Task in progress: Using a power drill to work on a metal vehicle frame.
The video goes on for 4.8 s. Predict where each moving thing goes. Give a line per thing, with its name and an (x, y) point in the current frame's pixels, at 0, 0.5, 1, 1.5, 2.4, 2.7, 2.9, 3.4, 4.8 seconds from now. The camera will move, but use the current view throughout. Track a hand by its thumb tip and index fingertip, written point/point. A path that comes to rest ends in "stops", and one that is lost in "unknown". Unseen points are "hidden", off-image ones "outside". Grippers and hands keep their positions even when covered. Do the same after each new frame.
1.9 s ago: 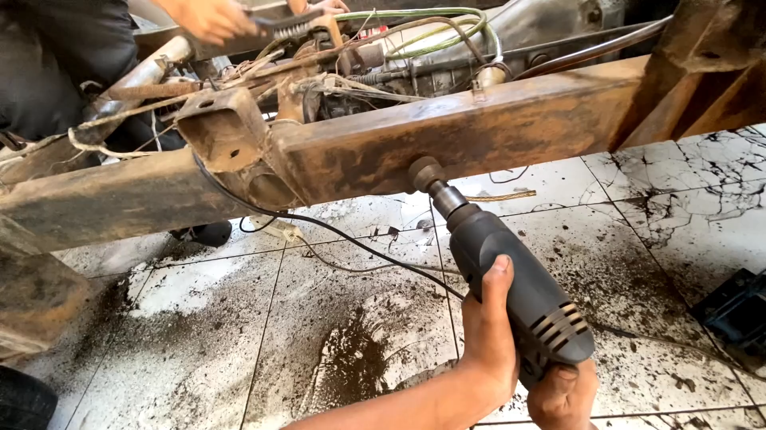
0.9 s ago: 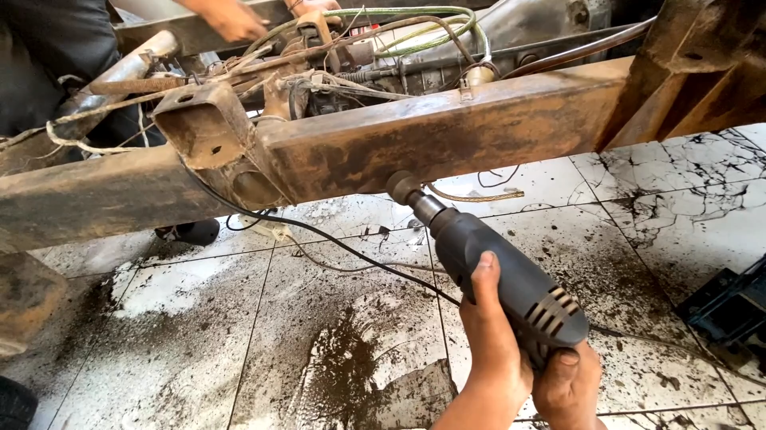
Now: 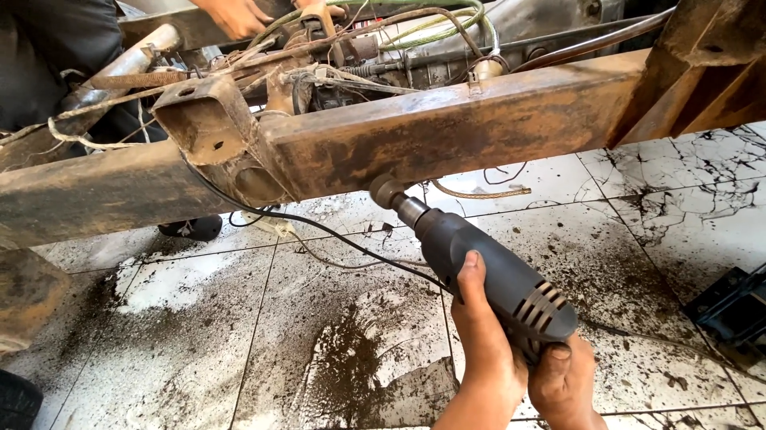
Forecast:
gray power drill with wire brush: (481, 266) (469, 266) (471, 282) (493, 290) (419, 218) (374, 212) (346, 216) (406, 227) (395, 223)
left hand: (469, 260)/(503, 263) (454, 261)/(492, 266) (455, 272)/(494, 285) (484, 283)/(504, 287) (370, 211)/(426, 215) (323, 207)/(390, 206) (294, 214)/(357, 208) (369, 218)/(410, 220) (368, 221)/(399, 214)
right hand: (562, 354)/(534, 319) (551, 346)/(525, 315) (540, 344)/(530, 323) (533, 375)/(543, 340) (478, 291)/(489, 270) (436, 279)/(453, 271) (408, 283)/(431, 279) (453, 302)/(468, 304) (437, 299)/(449, 297)

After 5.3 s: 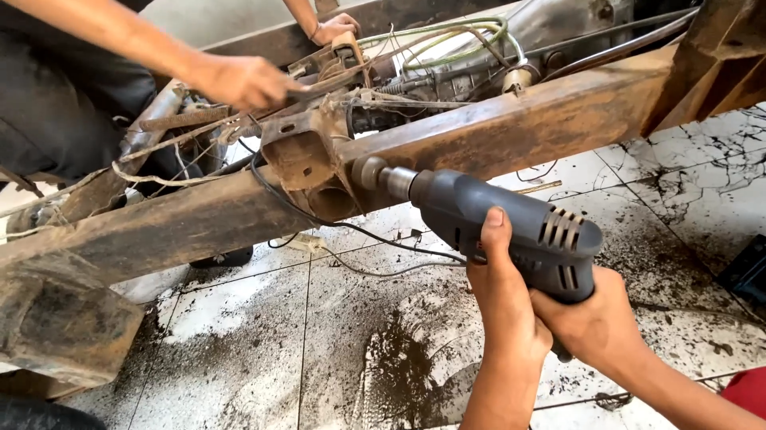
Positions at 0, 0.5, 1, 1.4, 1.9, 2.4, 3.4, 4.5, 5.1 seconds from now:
gray power drill with wire brush: (493, 220) (485, 222) (483, 222) (482, 231) (490, 228) (487, 232) (494, 234) (517, 217) (568, 209)
left hand: (492, 216)/(505, 209) (481, 219)/(496, 214) (481, 220)/(498, 212) (478, 227)/(497, 221) (486, 224)/(505, 218) (481, 230)/(504, 225) (489, 233)/(505, 225) (512, 215)/(526, 206) (572, 207)/(580, 197)
right hand: (528, 292)/(537, 291) (523, 293)/(530, 288) (520, 293)/(532, 292) (520, 301)/(530, 295) (525, 298)/(538, 301) (519, 299)/(532, 299) (528, 306)/(537, 301) (543, 293)/(552, 294) (581, 289)/(590, 288)

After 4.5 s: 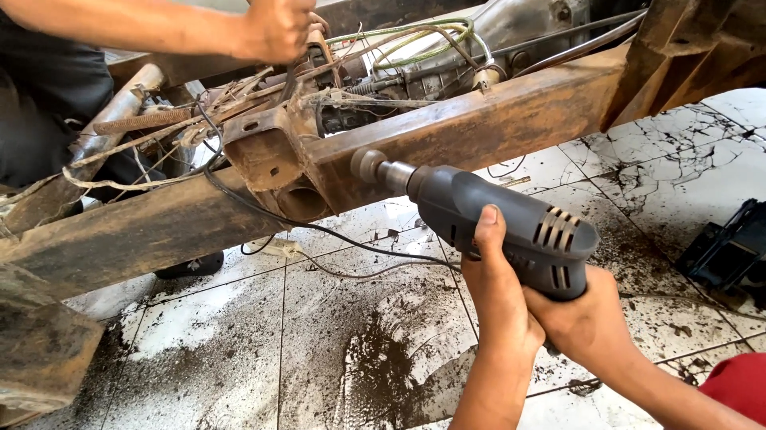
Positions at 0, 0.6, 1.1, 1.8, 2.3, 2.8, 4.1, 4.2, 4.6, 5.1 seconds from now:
gray power drill with wire brush: (492, 215) (540, 206) (560, 214) (501, 228) (476, 234) (474, 242) (510, 241) (512, 241) (516, 241) (527, 238)
left hand: (488, 213)/(500, 204) (543, 203)/(551, 195) (562, 206)/(570, 200) (496, 225)/(511, 215) (466, 233)/(485, 223) (463, 240)/(481, 232) (502, 237)/(521, 230) (502, 238)/(522, 232) (507, 236)/(526, 230) (517, 233)/(535, 227)
right hand: (520, 288)/(528, 290) (555, 283)/(563, 281) (576, 291)/(584, 288) (531, 301)/(538, 294) (511, 304)/(519, 294) (509, 305)/(521, 301) (541, 308)/(555, 305) (542, 310)/(555, 304) (547, 310)/(560, 306) (558, 312)/(568, 301)

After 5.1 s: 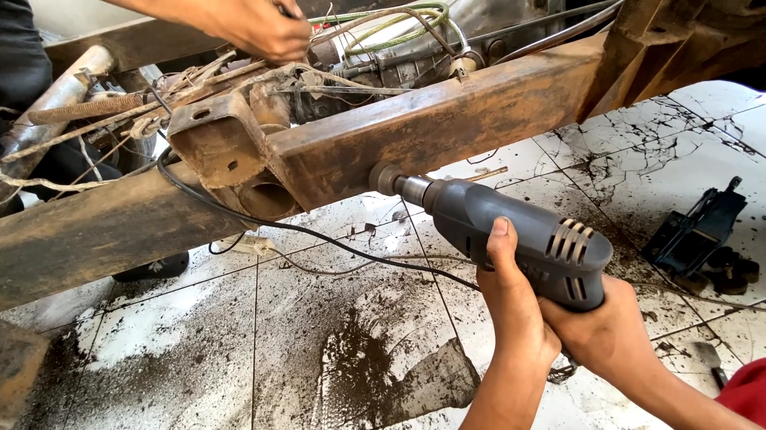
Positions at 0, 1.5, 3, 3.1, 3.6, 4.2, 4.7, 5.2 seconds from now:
gray power drill with wire brush: (506, 229) (516, 233) (515, 235) (508, 236) (513, 238) (548, 233) (570, 230) (587, 228)
left hand: (498, 225)/(515, 218) (512, 227)/(528, 221) (513, 227)/(533, 224) (505, 230)/(523, 224) (510, 229)/(528, 224) (545, 227)/(560, 222) (571, 223)/(579, 217) (591, 219)/(600, 216)
right hand: (537, 302)/(546, 291) (548, 304)/(555, 293) (544, 302)/(551, 294) (538, 302)/(547, 293) (540, 301)/(549, 298) (572, 301)/(581, 301) (590, 299)/(599, 304) (605, 296)/(614, 299)

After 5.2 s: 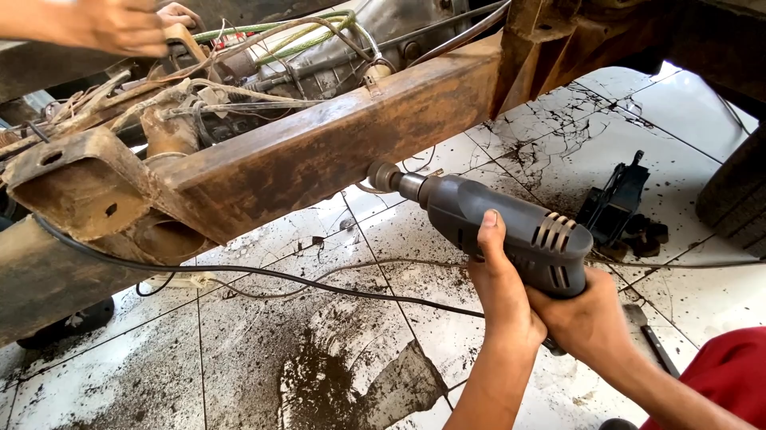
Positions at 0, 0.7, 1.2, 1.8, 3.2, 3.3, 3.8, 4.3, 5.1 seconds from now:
gray power drill with wire brush: (494, 223) (509, 218) (527, 208) (549, 203) (527, 201) (539, 197) (546, 186) (509, 194) (459, 206)
left hand: (488, 218)/(503, 211) (504, 211)/(518, 205) (523, 197)/(532, 194) (549, 189)/(562, 190) (529, 189)/(540, 189) (540, 187)/(548, 185) (552, 175)/(558, 171) (510, 185)/(517, 177) (453, 203)/(464, 190)
right hand: (520, 286)/(530, 286) (530, 281)/(542, 282) (545, 275)/(552, 275) (560, 269)/(572, 281) (544, 267)/(555, 269) (553, 266)/(562, 270) (557, 259)/(565, 261) (527, 262)/(534, 258) (487, 271)/(493, 261)

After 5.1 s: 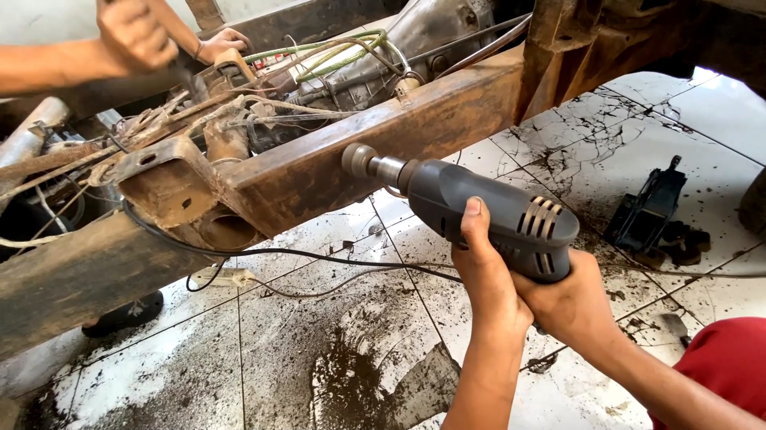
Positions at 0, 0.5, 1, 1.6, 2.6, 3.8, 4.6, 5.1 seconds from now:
gray power drill with wire brush: (478, 210) (516, 198) (606, 116) (519, 126) (530, 123) (523, 125) (526, 122) (520, 117)
left hand: (471, 205)/(482, 195) (504, 179)/(538, 184) (614, 68)/(646, 97) (505, 98)/(564, 126) (517, 104)/(551, 125) (502, 104)/(540, 122) (503, 104)/(548, 126) (503, 93)/(547, 120)
right hand: (506, 273)/(512, 263) (541, 285)/(545, 264) (597, 216)/(659, 144) (537, 210)/(592, 153) (531, 201)/(599, 128) (528, 202)/(575, 162) (530, 206)/(574, 159) (528, 193)/(570, 151)

